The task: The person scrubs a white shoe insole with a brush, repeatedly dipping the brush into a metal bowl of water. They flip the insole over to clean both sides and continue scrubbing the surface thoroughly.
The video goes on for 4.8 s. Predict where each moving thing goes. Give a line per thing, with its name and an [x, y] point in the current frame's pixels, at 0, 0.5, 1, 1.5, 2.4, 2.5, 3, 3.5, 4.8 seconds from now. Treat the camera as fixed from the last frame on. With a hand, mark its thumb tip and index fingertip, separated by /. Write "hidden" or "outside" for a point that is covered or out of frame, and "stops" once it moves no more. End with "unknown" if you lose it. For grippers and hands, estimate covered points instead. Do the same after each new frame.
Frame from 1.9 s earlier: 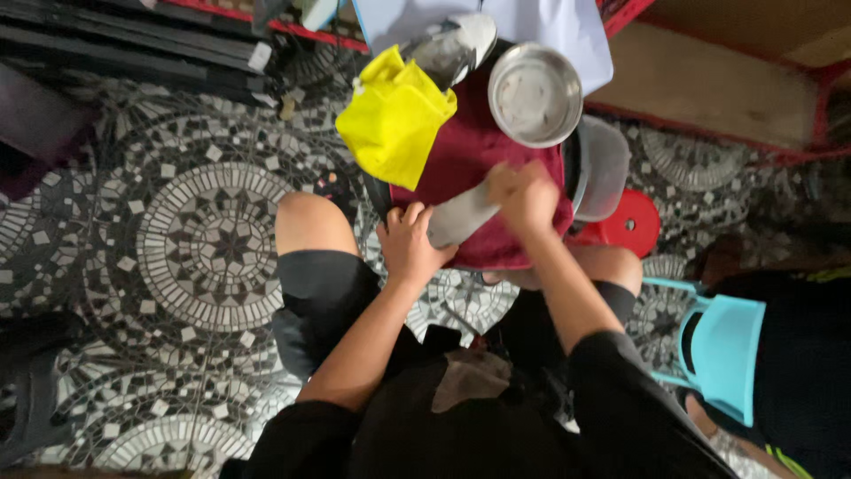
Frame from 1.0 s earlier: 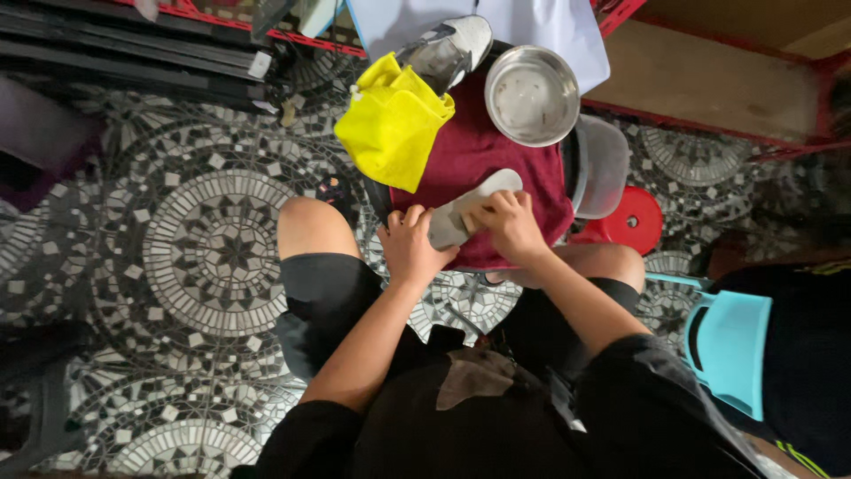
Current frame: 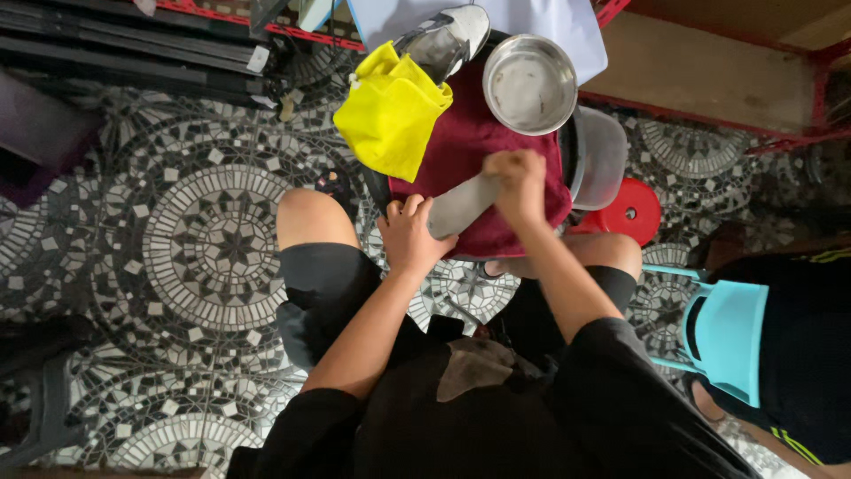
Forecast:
wooden scrub brush: [497, 169] [496, 167] [481, 197] [489, 183] [464, 202] [458, 203] [453, 200] [470, 185] [465, 199]
right hand: [498, 169]/[496, 162] [492, 175]/[495, 178] [483, 207]/[476, 196] [484, 178]/[501, 164] [461, 207]/[455, 210] [461, 209]/[460, 202] [453, 207]/[451, 199] [470, 193]/[467, 184] [471, 212]/[463, 214]

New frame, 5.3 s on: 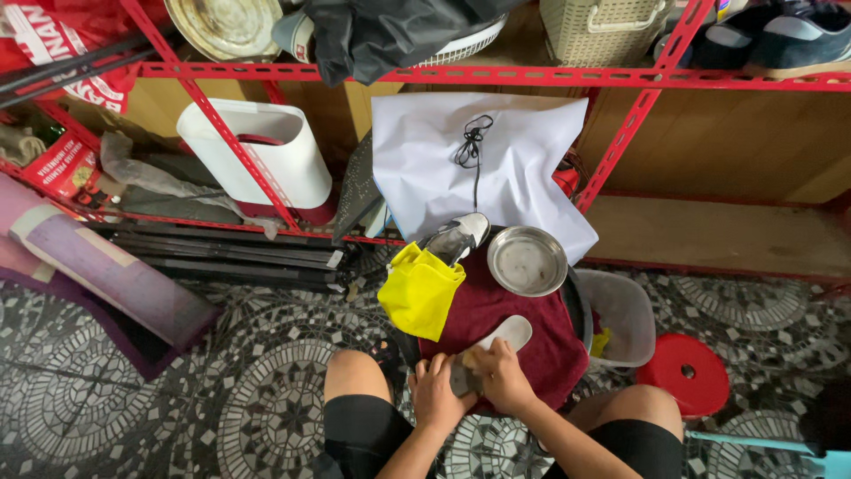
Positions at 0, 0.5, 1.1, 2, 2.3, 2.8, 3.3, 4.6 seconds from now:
wooden scrub brush: [472, 361] [485, 350] [478, 357] [473, 364] [473, 363] [497, 340] [506, 344] [499, 333]
right hand: [485, 371]/[473, 355] [498, 363]/[487, 361] [484, 362]/[473, 365] [478, 356]/[482, 360] [498, 341]/[492, 355] [497, 354]/[498, 338] [500, 348]/[505, 349] [495, 340]/[499, 333]

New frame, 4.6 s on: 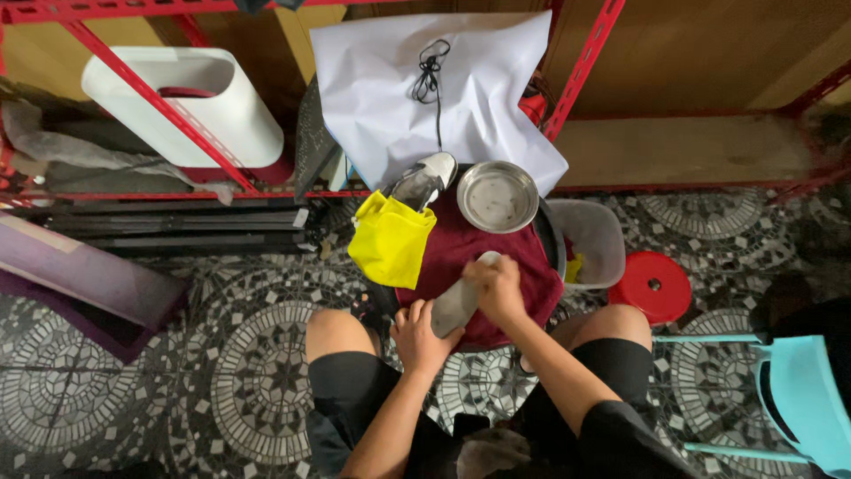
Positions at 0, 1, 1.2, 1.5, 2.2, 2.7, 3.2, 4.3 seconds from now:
wooden scrub brush: [476, 273] [483, 294] [483, 294] [483, 294] [483, 294] [483, 294] [483, 294] [480, 286]
right hand: [473, 281]/[476, 273] [523, 312]/[526, 295] [555, 318]/[558, 303] [564, 302]/[565, 291] [561, 319]/[564, 314] unknown

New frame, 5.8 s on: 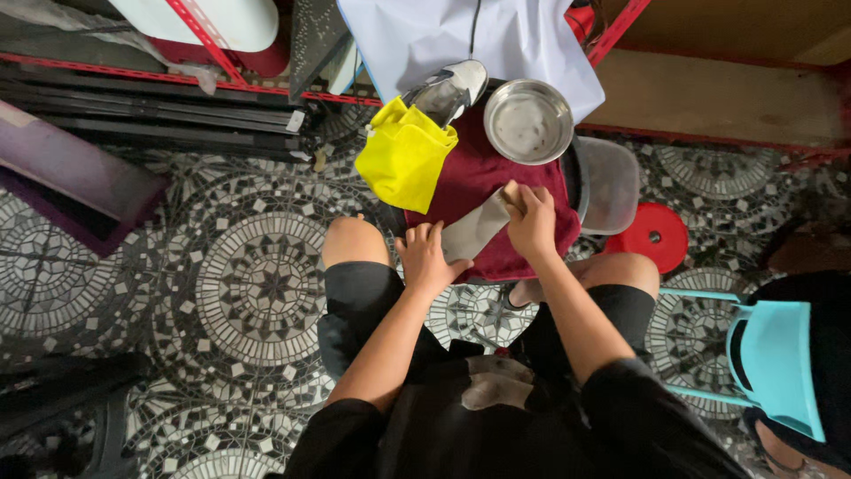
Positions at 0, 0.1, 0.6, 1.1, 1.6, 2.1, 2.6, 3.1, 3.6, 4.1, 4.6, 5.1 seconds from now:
white shoe insole: [479, 226] [478, 226] [481, 205] [493, 185] [501, 195] [492, 210] [488, 211] [483, 203] [486, 210] [466, 223] [464, 216] [440, 222]
wooden scrub brush: [513, 197] [522, 210] [561, 234] [538, 232] [532, 238] [523, 270] [522, 252] [521, 255] [524, 254] [513, 284] [532, 246] [591, 203]
left hand: [469, 267]/[438, 224] [469, 263]/[435, 223] [451, 229]/[448, 219] [492, 235]/[489, 209] [496, 242]/[493, 212] [494, 269]/[498, 220] [495, 257]/[480, 256] [466, 252]/[463, 249] [485, 240]/[471, 212] [450, 195]/[434, 199] [423, 215]/[411, 220] [412, 223]/[404, 225]
right hand: [510, 207]/[519, 188] [521, 213]/[530, 198] [581, 225]/[558, 220] [546, 226]/[554, 206] [549, 232]/[523, 214] [513, 257]/[508, 255] [511, 247]/[511, 251] [511, 247]/[511, 248] [514, 251]/[515, 255] [499, 273]/[496, 269] [537, 234]/[528, 231] [600, 202]/[627, 188]

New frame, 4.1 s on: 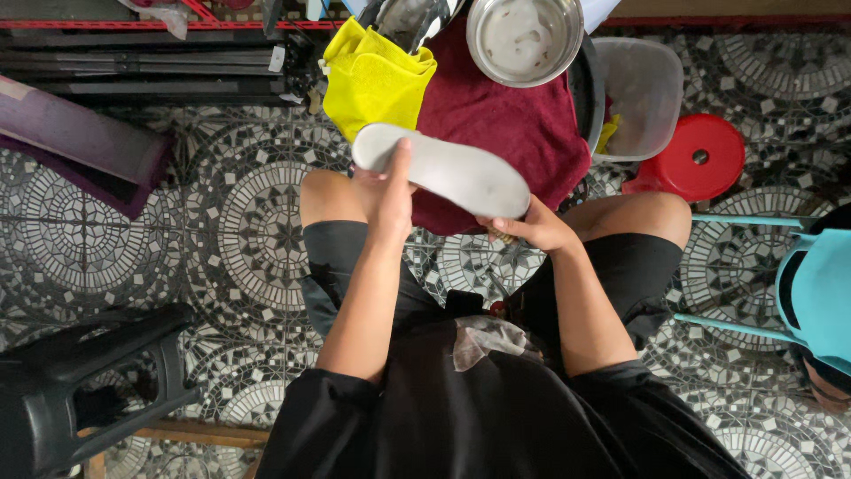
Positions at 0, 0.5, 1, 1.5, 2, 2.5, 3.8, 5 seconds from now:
white shoe insole: [443, 168] [439, 160] [418, 166] [459, 185] [448, 171] [443, 158] [455, 164] [452, 172]
wooden scrub brush: [501, 233] [529, 186] [605, 127] [527, 19] [516, 23] outside [453, 172] [480, 140]
left hand: [413, 138]/[399, 143] [388, 163]/[380, 168] [386, 171]/[380, 173] [415, 178]/[417, 176] [413, 176]/[409, 166] [410, 195]/[421, 172] [438, 207]/[437, 196] [434, 208]/[437, 194]
right hand: [488, 220]/[485, 216] [536, 171]/[526, 167] [615, 124]/[653, 102] [523, 38]/[535, 24] [511, 20]/[532, 35] [526, 7]/outside [462, 179]/[463, 156] [475, 151]/[487, 145]

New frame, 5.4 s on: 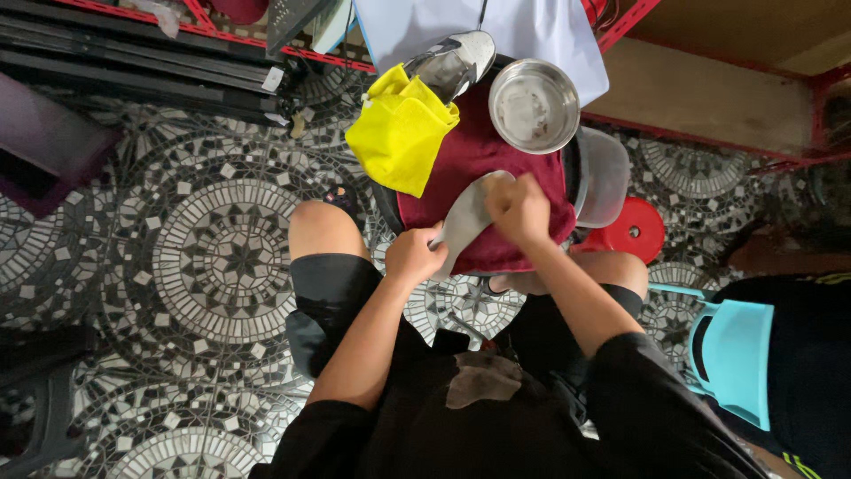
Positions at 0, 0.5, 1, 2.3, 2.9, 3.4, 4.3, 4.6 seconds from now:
wooden scrub brush: [496, 194] [521, 180] [514, 173] [484, 197] [505, 181] [484, 206] [521, 175] [515, 184]
right hand: [489, 201]/[498, 185] [503, 194]/[515, 191] [498, 185]/[512, 174] [480, 199]/[492, 200] [494, 197]/[512, 189] [486, 207]/[495, 196] [505, 189]/[523, 187] [498, 197]/[511, 184]

